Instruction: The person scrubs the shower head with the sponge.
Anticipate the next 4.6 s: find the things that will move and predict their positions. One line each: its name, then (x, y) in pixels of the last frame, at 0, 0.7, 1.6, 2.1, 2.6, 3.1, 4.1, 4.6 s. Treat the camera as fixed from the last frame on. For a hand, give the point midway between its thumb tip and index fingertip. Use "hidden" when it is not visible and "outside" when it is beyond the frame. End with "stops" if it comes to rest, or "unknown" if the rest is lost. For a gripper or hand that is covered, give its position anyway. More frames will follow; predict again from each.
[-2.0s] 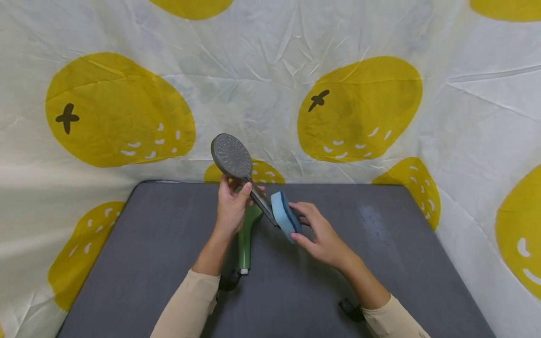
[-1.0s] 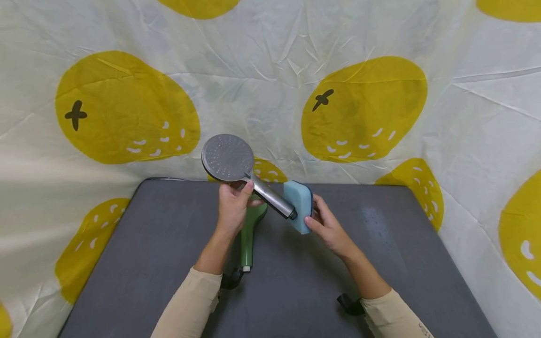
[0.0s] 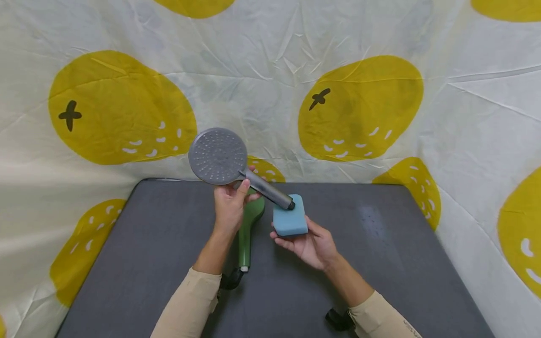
grey metallic shower head: (235, 168) (233, 167) (229, 173) (228, 174) (225, 173) (227, 173) (247, 174) (259, 182)
blue sponge: (289, 216) (298, 200) (299, 195) (299, 196) (296, 194) (292, 188) (331, 191) (341, 204)
left hand: (249, 171) (243, 171) (239, 172) (239, 173) (237, 171) (239, 174) (257, 179) (264, 179)
right hand: (301, 210) (307, 203) (305, 198) (309, 193) (302, 201) (298, 194) (338, 196) (348, 207)

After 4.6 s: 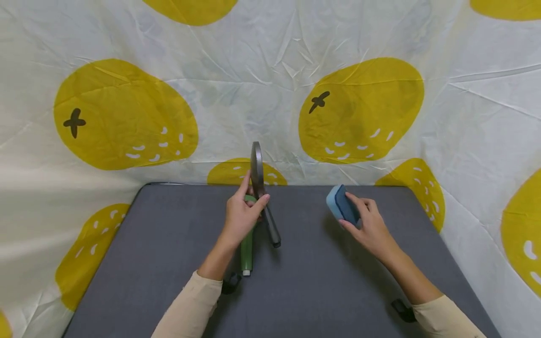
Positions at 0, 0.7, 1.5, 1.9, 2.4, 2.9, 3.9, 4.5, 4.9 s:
grey metallic shower head: (260, 186) (280, 198) (288, 218) (291, 220) (296, 222) (299, 226) (286, 231) stops
green shower head: (247, 246) (247, 246) (247, 246) (247, 246) (247, 246) (247, 246) (247, 246) (247, 246) (245, 226)
blue sponge: (342, 207) (348, 211) (347, 212) (347, 213) (346, 215) (346, 217) (331, 210) (304, 209) (305, 211)
left hand: (264, 182) (282, 198) (292, 221) (295, 220) (300, 222) (302, 223) (243, 216) (247, 235) (250, 238)
right hand: (350, 209) (356, 216) (354, 216) (354, 218) (354, 220) (354, 221) (340, 214) (312, 213) (313, 215)

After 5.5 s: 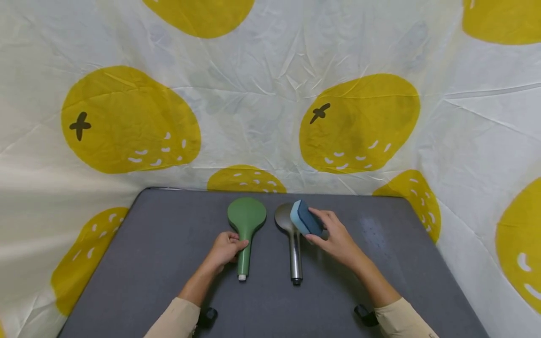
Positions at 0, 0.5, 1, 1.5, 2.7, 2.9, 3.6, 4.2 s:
green shower head: (246, 230) (256, 214) (267, 195) (277, 188) (283, 203) (283, 204) (277, 182) (278, 209)
blue sponge: (306, 220) (298, 217) (292, 212) (279, 211) (282, 149) (282, 152) (271, 205) (277, 184)
left hand: (249, 241) (260, 229) (272, 216) (280, 218) stops
right hand: (314, 224) (307, 222) (299, 220) (285, 221) (286, 155) (286, 158) (276, 216) (282, 192)

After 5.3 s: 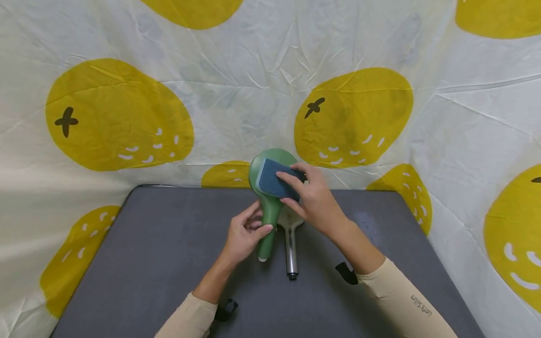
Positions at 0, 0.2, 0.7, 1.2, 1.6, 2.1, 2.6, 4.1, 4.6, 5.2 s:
green shower head: (270, 201) (270, 175) (265, 199) (267, 194) (258, 196) (261, 174) (270, 196) (268, 178) (270, 200) (271, 197)
blue sponge: (279, 179) (274, 197) (281, 182) (292, 155) (276, 182) (271, 197) (285, 156) (268, 200) (275, 176) (288, 165)
left hand: (273, 214) (271, 213) (268, 211) (268, 211) (263, 208) (265, 208) (270, 214) stops
right hand: (285, 188) (280, 208) (285, 191) (298, 160) (283, 192) (277, 207) (291, 162) (274, 209) (279, 183) (294, 172)

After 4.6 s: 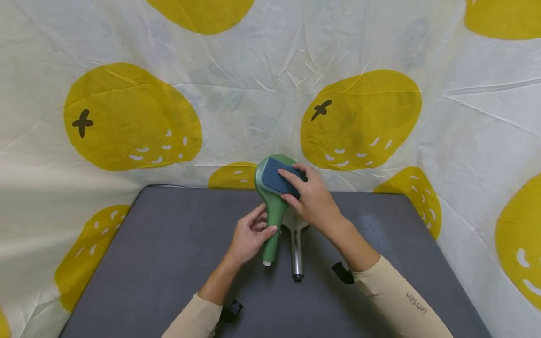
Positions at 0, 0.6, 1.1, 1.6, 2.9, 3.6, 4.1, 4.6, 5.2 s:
green shower head: (276, 201) (277, 198) (274, 183) (276, 199) (278, 204) (281, 203) (275, 184) (268, 197) (266, 200)
blue sponge: (281, 177) (294, 167) (282, 206) (290, 175) (274, 177) (291, 163) (275, 207) (297, 173) (294, 174)
right hand: (285, 184) (300, 173) (289, 216) (295, 182) (281, 184) (295, 169) (283, 215) (304, 180) (301, 182)

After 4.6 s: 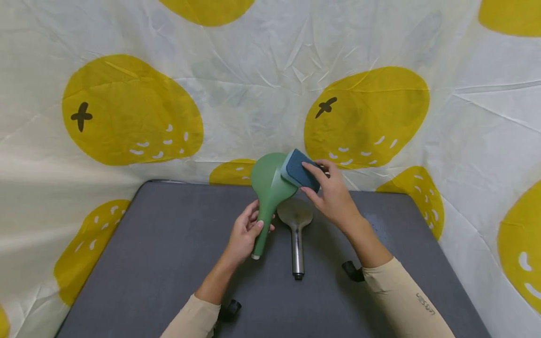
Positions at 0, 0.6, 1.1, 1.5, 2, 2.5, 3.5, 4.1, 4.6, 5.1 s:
green shower head: (270, 195) (268, 198) (280, 182) (280, 182) (272, 206) (279, 202) (273, 206) (268, 220) (277, 205) (282, 207)
blue sponge: (301, 171) (297, 172) (277, 202) (277, 204) (284, 181) (305, 158) (287, 180) (272, 196) (300, 157) (307, 160)
left hand: (268, 209) (273, 213) (277, 215) (279, 218) (278, 221) (280, 226) (281, 221) (278, 221) (280, 223) (283, 223)
right hand: (308, 178) (305, 181) (283, 212) (283, 213) (290, 191) (310, 164) (294, 191) (279, 206) (307, 163) (313, 165)

